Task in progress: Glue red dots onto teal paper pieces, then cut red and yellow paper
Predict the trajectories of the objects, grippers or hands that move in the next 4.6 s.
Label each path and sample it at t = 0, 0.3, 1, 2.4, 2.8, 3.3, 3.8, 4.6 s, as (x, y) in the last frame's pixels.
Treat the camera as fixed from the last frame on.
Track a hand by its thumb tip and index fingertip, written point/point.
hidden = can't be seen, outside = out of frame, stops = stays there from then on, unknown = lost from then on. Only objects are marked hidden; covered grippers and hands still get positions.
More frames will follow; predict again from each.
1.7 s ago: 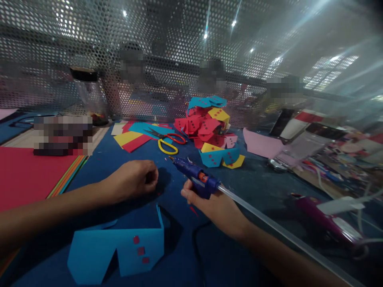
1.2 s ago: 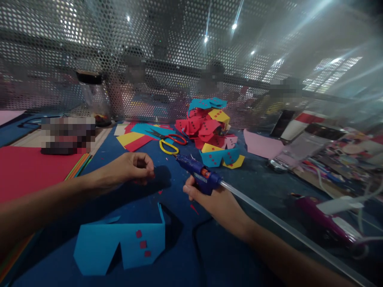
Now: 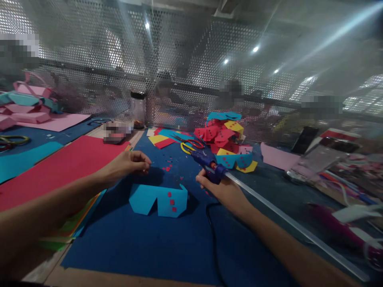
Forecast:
left hand: (153, 166)/(149, 165) (152, 168)/(148, 167) (151, 172)/(149, 170) (152, 169)/(151, 169) (152, 171)/(151, 171) (148, 167)/(150, 169) (146, 162)/(148, 164) (148, 166)/(149, 162)

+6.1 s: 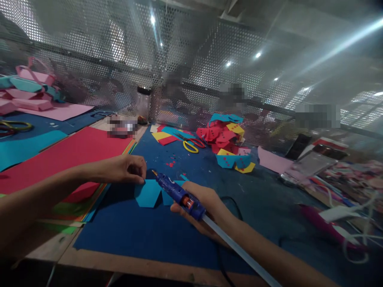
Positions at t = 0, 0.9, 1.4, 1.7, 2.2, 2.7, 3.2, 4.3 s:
teal paper glasses with red dots: (159, 191) (167, 174) (169, 172) stops
left hand: (146, 181)/(141, 181) (151, 168)/(146, 169) (151, 170)/(148, 168) stops

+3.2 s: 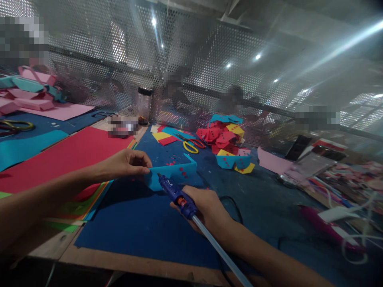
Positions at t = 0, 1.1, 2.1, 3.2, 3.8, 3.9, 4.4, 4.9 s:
blue hot glue gun: (178, 197) (179, 197) (164, 186) (164, 178) (192, 180) (189, 183) (181, 193) (178, 195)
teal paper glasses with red dots: (171, 173) (170, 173) (153, 136) (151, 137) (165, 160) (166, 162) (167, 164) (169, 166)
left hand: (152, 171)/(149, 171) (151, 171)/(149, 170) (141, 143)/(138, 142) (142, 143)/(139, 143) (151, 159)/(149, 159) (151, 161)/(150, 161) (152, 163)/(150, 163) (153, 164)/(151, 164)
right hand: (177, 205)/(185, 208) (176, 203)/(185, 208) (151, 197)/(163, 208) (152, 192)/(159, 199) (178, 189)/(188, 196) (176, 191)/(189, 198) (182, 201)/(183, 200) (182, 198)/(184, 200)

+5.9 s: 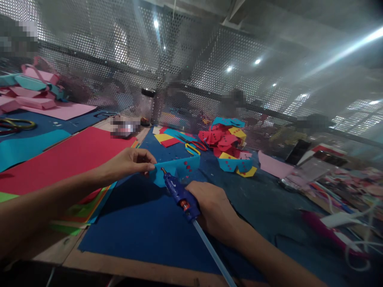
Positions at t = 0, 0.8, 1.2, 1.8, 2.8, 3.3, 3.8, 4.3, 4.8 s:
blue hot glue gun: (181, 198) (181, 197) (183, 198) (183, 198) (182, 196) (182, 196) (183, 196) (184, 193) (195, 180)
teal paper glasses with red dots: (175, 168) (175, 167) (173, 165) (173, 165) (173, 165) (173, 165) (173, 165) (172, 165) (170, 158)
left hand: (157, 167)/(154, 167) (156, 166)/(154, 166) (156, 163)/(153, 163) (156, 163)/(153, 164) (155, 163)/(153, 164) (155, 163)/(154, 163) (155, 163)/(153, 164) (155, 162)/(154, 163) (154, 159)/(151, 160)
right hand: (185, 200)/(186, 203) (189, 203)/(187, 204) (187, 205)/(186, 204) (185, 204)/(185, 204) (186, 204)/(187, 204) (186, 205)/(186, 205) (187, 204)/(187, 204) (184, 202)/(189, 204) (182, 190)/(185, 195)

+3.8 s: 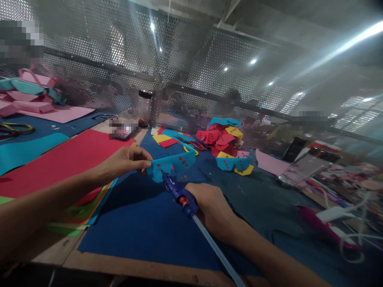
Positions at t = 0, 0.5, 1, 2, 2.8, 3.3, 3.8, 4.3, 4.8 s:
blue hot glue gun: (181, 195) (182, 192) (192, 179) (210, 180) (199, 164) (189, 165) (188, 167) (196, 164) (186, 174)
teal paper glasses with red dots: (171, 165) (170, 165) (168, 158) (159, 144) (152, 139) (152, 139) (155, 141) (157, 144) (164, 152)
left hand: (153, 164)/(151, 164) (153, 163)/(152, 164) (152, 159)/(149, 161) (145, 149)/(141, 151) (138, 144)/(136, 146) (140, 143)/(137, 146) unknown
right hand: (186, 203)/(185, 203) (182, 201)/(187, 202) (179, 189)/(183, 194) (203, 188)/(210, 199) (191, 172)/(198, 184) (183, 175)/(190, 183) (182, 175)/(188, 183) (184, 173)/(189, 182) (176, 182)/(186, 190)

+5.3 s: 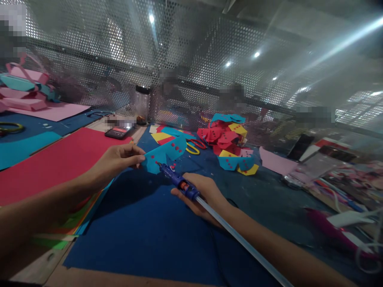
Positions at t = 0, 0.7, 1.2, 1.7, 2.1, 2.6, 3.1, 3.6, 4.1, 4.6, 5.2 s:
blue hot glue gun: (180, 183) (179, 184) (180, 184) (179, 184) (181, 184) (181, 185) (180, 185) (180, 186) (180, 186) (186, 179) (206, 159)
teal paper glasses with red dots: (165, 155) (167, 155) (165, 154) (166, 155) (164, 153) (164, 153) (165, 153) (165, 153) (164, 153) (164, 152) (151, 136)
left hand: (148, 158)/(146, 158) (150, 160)/(147, 160) (148, 158)/(145, 158) (149, 159)/(146, 159) (146, 157)/(144, 157) (147, 157)/(144, 158) (147, 157)/(144, 157) (147, 157)/(144, 158) (147, 157)/(144, 157) (147, 156)/(144, 156) (136, 144)/(134, 145)
right hand: (172, 191)/(185, 194) (173, 191)/(182, 193) (173, 192)/(184, 194) (173, 192)/(184, 194) (174, 192)/(185, 193) (174, 192)/(185, 193) (174, 193)/(185, 193) (174, 194)/(186, 196) (175, 193)/(186, 195) (177, 187)/(189, 193) (193, 166)/(198, 177)

